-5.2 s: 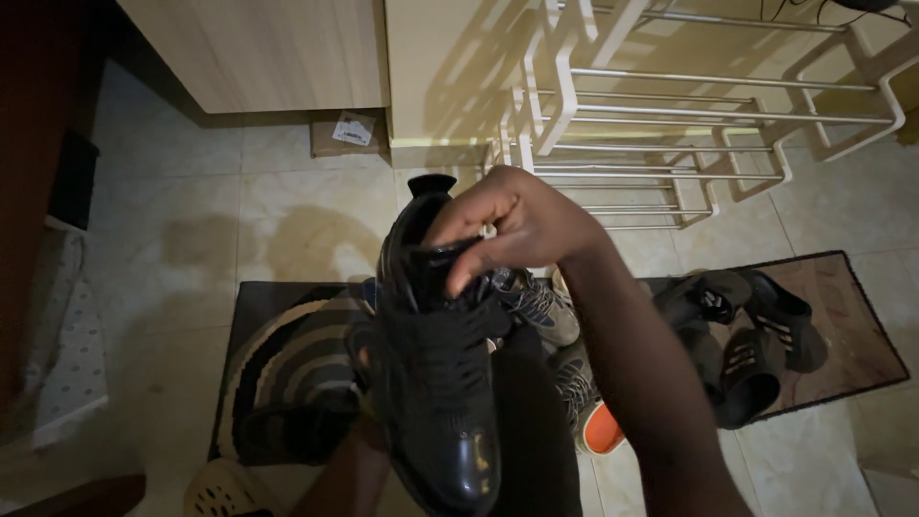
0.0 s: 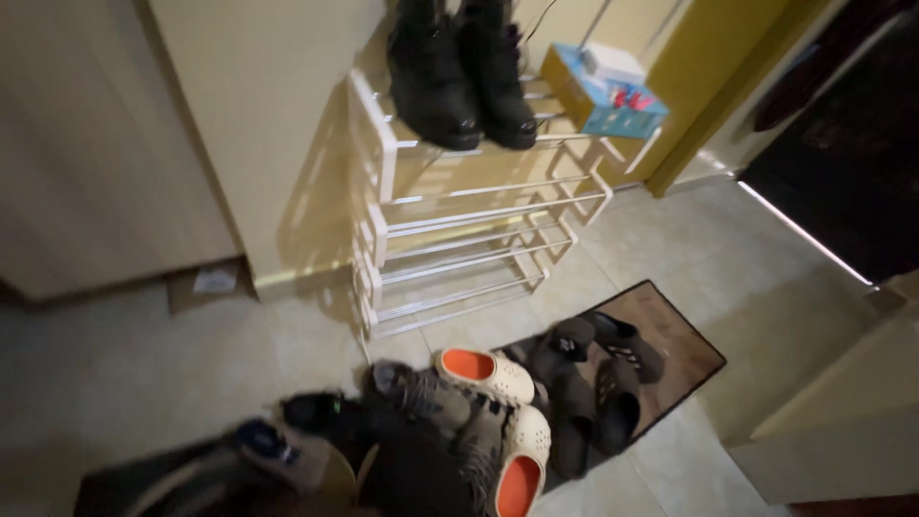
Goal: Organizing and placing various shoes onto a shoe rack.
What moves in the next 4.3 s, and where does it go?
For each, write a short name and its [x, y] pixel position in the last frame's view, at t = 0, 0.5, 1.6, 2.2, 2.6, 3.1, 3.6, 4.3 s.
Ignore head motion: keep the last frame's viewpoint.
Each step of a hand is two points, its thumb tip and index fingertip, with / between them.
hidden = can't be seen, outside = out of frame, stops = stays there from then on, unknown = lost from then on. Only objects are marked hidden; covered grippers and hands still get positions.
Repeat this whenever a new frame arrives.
grey and black sneaker with strap: hidden outside outside outside outside outside [146, 448] [110, 467]
left hand: outside/[122, 479] outside outside outside outside outside/[95, 476] [191, 487]/[172, 436] [110, 486]/[183, 430]
right hand: [319, 403]/[312, 359] outside outside outside outside [276, 513]/[281, 461] [275, 463]/[277, 432] outside/[242, 439]

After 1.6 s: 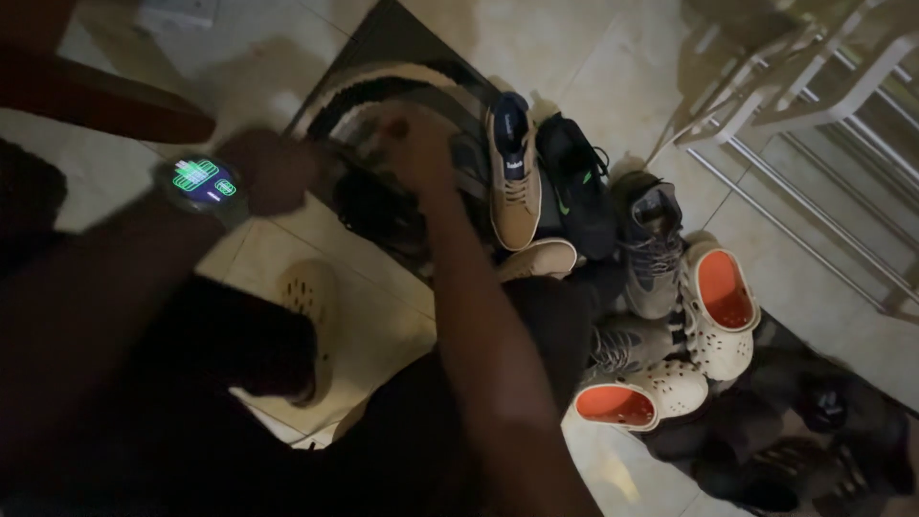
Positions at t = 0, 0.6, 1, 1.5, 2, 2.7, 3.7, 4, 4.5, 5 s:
grey and black sneaker with strap: [368, 198] [338, 147] [355, 161] [371, 73] outside outside outside outside outside [555, 168]
left hand: [333, 192]/[342, 157] [341, 174]/[359, 147] [341, 164]/[359, 139] [338, 65]/outside [490, 145]/[513, 13] [411, 1]/[519, 14] outside outside [468, 81]/[523, 22] [472, 225]/[528, 139]
right hand: [380, 141]/[387, 130] [390, 200]/[412, 153] [384, 221]/[412, 160] [481, 206]/[521, 154] [560, 206]/[581, 155] [443, 181]/[574, 140] [446, 170]/[610, 96] [472, 172]/[583, 106] [604, 211]/[598, 184] [532, 215]/[510, 188]

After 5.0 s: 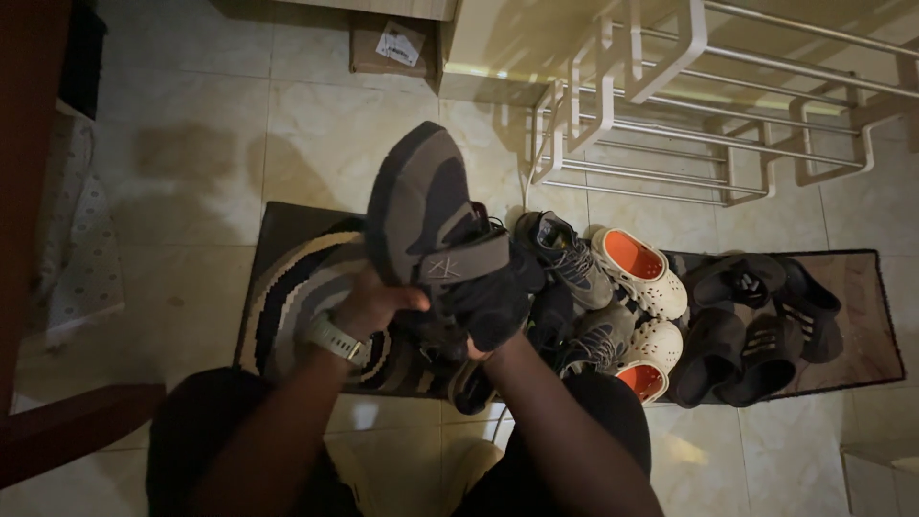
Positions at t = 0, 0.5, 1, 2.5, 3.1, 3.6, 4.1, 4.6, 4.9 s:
grey and black sneaker with strap: [445, 241] [454, 254] [441, 236] [328, 204] [345, 212] [347, 228] [312, 227] [314, 225] [343, 228]
bundled black socks: hidden hidden hidden [437, 259] [487, 258] [540, 235] hidden hidden hidden
left hand: [423, 302]/[425, 237] [444, 306]/[435, 234] [435, 285]/[416, 214] [251, 200]/[340, 171] [288, 204]/[367, 187] [272, 212]/[363, 189] [232, 221]/[322, 172] [223, 220]/[302, 177] [284, 229]/[344, 208]
right hand: [458, 279]/[434, 272] [481, 272]/[453, 268] [477, 267]/[452, 267] [466, 282]/[473, 226] [517, 273]/[499, 250] [593, 229]/[564, 223] [416, 287]/[406, 277] [432, 280]/[428, 268] [452, 287]/[441, 282]

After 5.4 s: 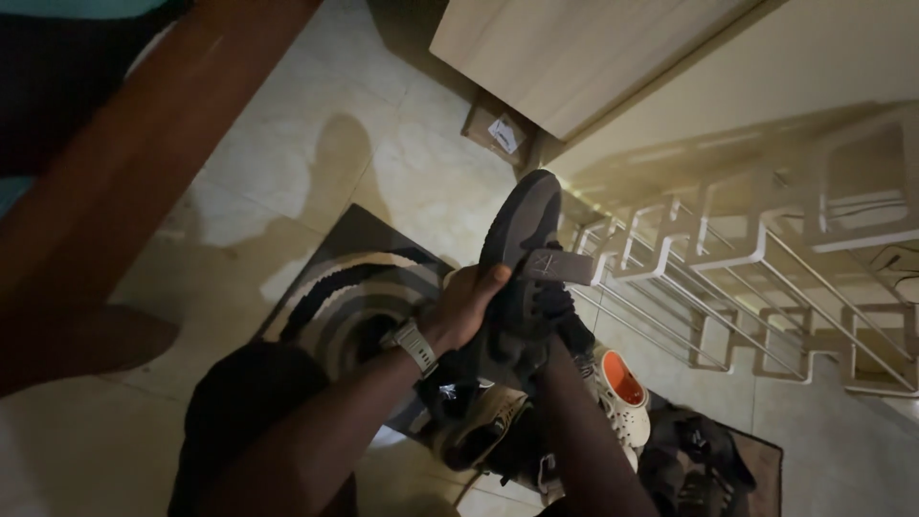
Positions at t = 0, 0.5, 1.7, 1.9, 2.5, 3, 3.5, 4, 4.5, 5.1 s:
grey and black sneaker with strap: [524, 280] [523, 286] [482, 399] [486, 392] [480, 390] [522, 285] [507, 248] [505, 255] [497, 249] [515, 275]
left hand: [507, 269]/[500, 291] [499, 270]/[511, 287] [464, 340]/[476, 352] [469, 340]/[479, 355] [477, 335]/[484, 356] [502, 259]/[525, 271] [502, 265]/[507, 248] [513, 307]/[507, 288] [456, 233]/[492, 226] [474, 239]/[525, 255]
right hand: [512, 335]/[517, 312] [514, 324]/[516, 306] [583, 357]/[578, 332] [578, 354]/[578, 331] [696, 366]/[586, 320] [615, 329]/[593, 310] [532, 340]/[532, 332] [503, 321]/[522, 321] [594, 336]/[595, 330] [595, 346]/[598, 334]

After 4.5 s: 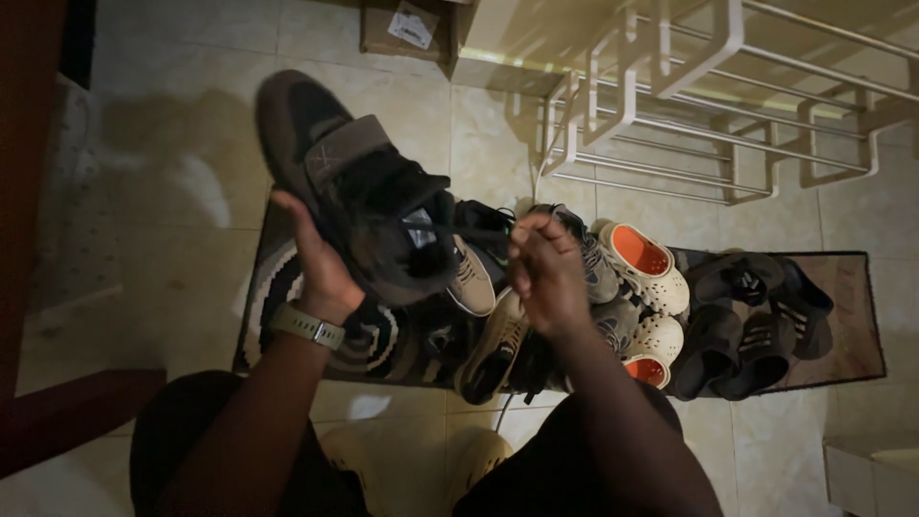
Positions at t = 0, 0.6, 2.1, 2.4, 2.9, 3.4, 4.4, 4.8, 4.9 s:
grey and black sneaker with strap: [359, 187] [391, 210] [440, 250] [437, 247] [293, 194] [276, 187] [350, 157] [428, 172] [430, 168]
left hand: [276, 196]/[351, 157] [306, 193]/[403, 177] [380, 266]/[422, 241] [379, 249]/[422, 235] [209, 190]/[276, 159] [166, 208]/[218, 147] [275, 180]/[332, 143] [377, 190]/[408, 208] [380, 192]/[405, 220]
right hand: [518, 241]/[517, 234] [483, 271]/[481, 257] [435, 313]/[430, 289] [445, 295]/[436, 277] [447, 253]/[435, 241] [346, 317]/[352, 278] [489, 242]/[514, 195] [449, 247]/[448, 220] [461, 250]/[449, 222]

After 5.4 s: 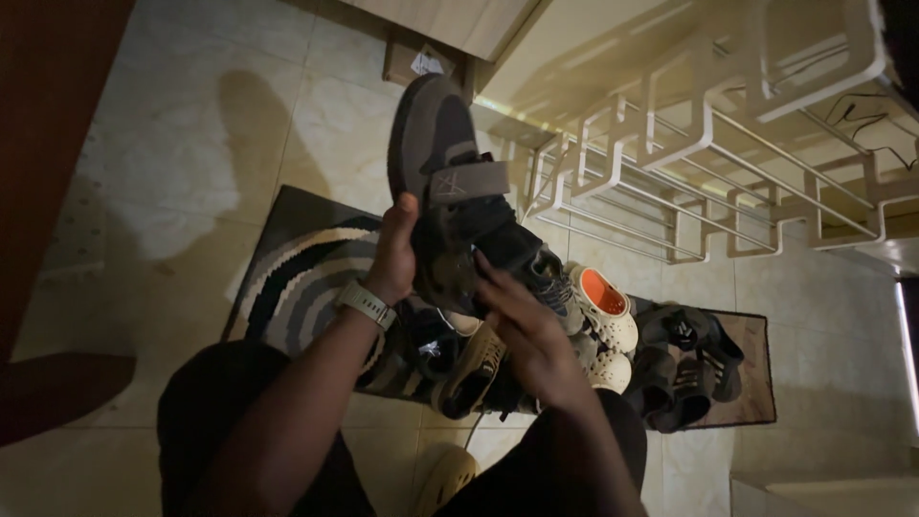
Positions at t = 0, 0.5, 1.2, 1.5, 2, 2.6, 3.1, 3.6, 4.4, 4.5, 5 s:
grey and black sneaker with strap: [454, 194] [516, 233] [481, 224] [477, 227] [447, 199] [493, 272] [448, 217] [462, 236] [466, 241] [469, 242] [457, 233]
left hand: [409, 191]/[450, 209] [476, 239]/[484, 251] [452, 218]/[469, 227] [446, 226]/[469, 228] [432, 238]/[419, 190] [450, 251]/[501, 276] [402, 220]/[463, 226] [423, 234]/[462, 247] [426, 231]/[467, 246] [430, 230]/[469, 244] [415, 219]/[458, 230]
right hand: [493, 316]/[484, 280] [503, 310]/[513, 279] [495, 285]/[491, 257] [479, 282]/[475, 261] [481, 309]/[485, 271] [533, 273]/[539, 252] [508, 259]/[487, 275] [487, 270]/[486, 290] [490, 272]/[494, 285] [497, 271]/[500, 288] [587, 274]/[586, 291]

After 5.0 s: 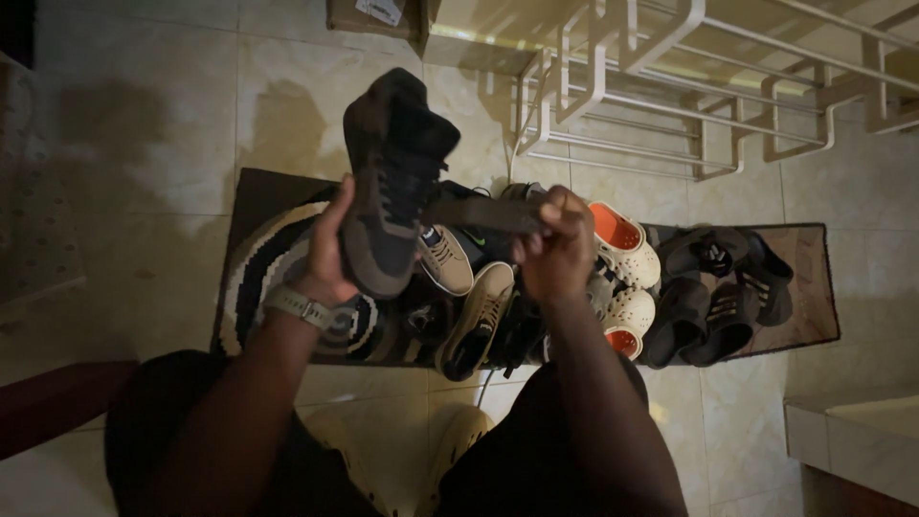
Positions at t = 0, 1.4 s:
grey and black sneaker with strap: [393, 184] [431, 208]
left hand: [344, 176]/[403, 181] [389, 209]/[433, 224]
right hand: [550, 207]/[553, 227] [457, 247]/[456, 231]

